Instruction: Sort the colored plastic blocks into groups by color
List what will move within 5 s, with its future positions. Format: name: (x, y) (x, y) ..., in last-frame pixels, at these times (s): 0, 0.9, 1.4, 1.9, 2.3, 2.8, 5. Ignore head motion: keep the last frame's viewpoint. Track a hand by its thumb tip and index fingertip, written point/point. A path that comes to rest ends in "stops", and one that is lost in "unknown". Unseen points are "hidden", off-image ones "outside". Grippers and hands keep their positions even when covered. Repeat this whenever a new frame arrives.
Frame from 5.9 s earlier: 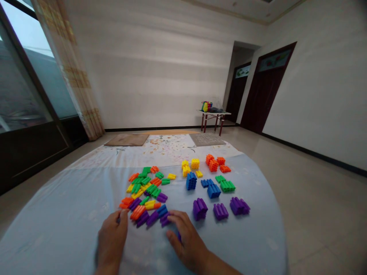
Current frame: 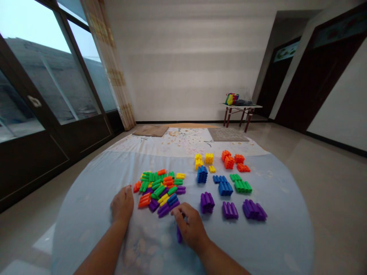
orange ridged block: (144, 201) (147, 203) (148, 205) (150, 205) (148, 207) (148, 207) (238, 154)
left hand: (129, 189)/(132, 188) (156, 176)/(158, 172) (147, 182)/(150, 176) (145, 176)/(152, 175) (130, 184)/(139, 181) (130, 186)/(140, 184) unknown
right hand: (175, 210)/(173, 217) (175, 209)/(172, 216) (176, 209)/(174, 216) (177, 207)/(174, 215) (177, 211)/(173, 213) (158, 188)/(156, 182) (239, 157)/(234, 150)

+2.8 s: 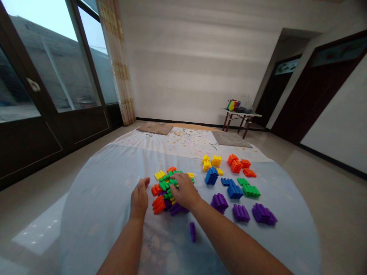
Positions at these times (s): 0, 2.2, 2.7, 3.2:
orange ridged block: (158, 204) (247, 158) stops
right hand: (172, 185)/(169, 178) (249, 162)/(244, 155) (249, 161)/(243, 154) (244, 151)/(238, 144)

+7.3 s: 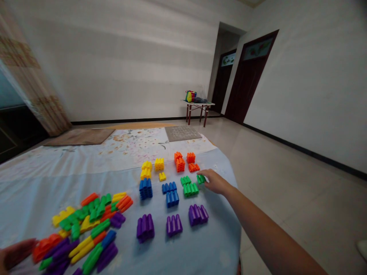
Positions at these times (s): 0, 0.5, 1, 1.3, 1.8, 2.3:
green ridged block: hidden hidden hidden hidden (59, 231) (91, 206)
right hand: (207, 184)/(195, 176) (207, 183)/(195, 173) (207, 183)/(199, 173) (165, 194)/(157, 183) (52, 240)/(67, 222) (96, 218)/(87, 198)

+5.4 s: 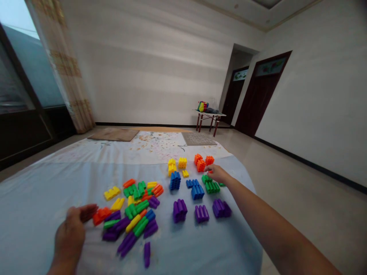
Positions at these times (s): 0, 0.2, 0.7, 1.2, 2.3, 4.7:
green ridged block: hidden hidden hidden (139, 206) (142, 211) (224, 181)
right hand: (208, 175)/(203, 173) (196, 172)/(191, 169) (137, 213)/(132, 204) (142, 207)/(137, 200) (139, 235)/(138, 216) (196, 198)/(191, 187)

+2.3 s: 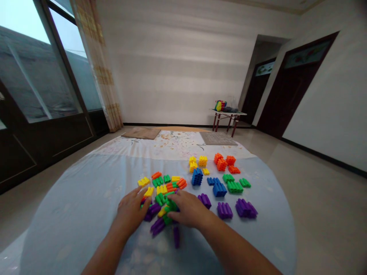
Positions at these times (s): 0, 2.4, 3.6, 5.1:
green ridged block: (171, 198) (248, 180) stops
right hand: (170, 216)/(167, 201) (221, 192)/(215, 181) (175, 217)/(171, 204) (174, 219)/(168, 206)

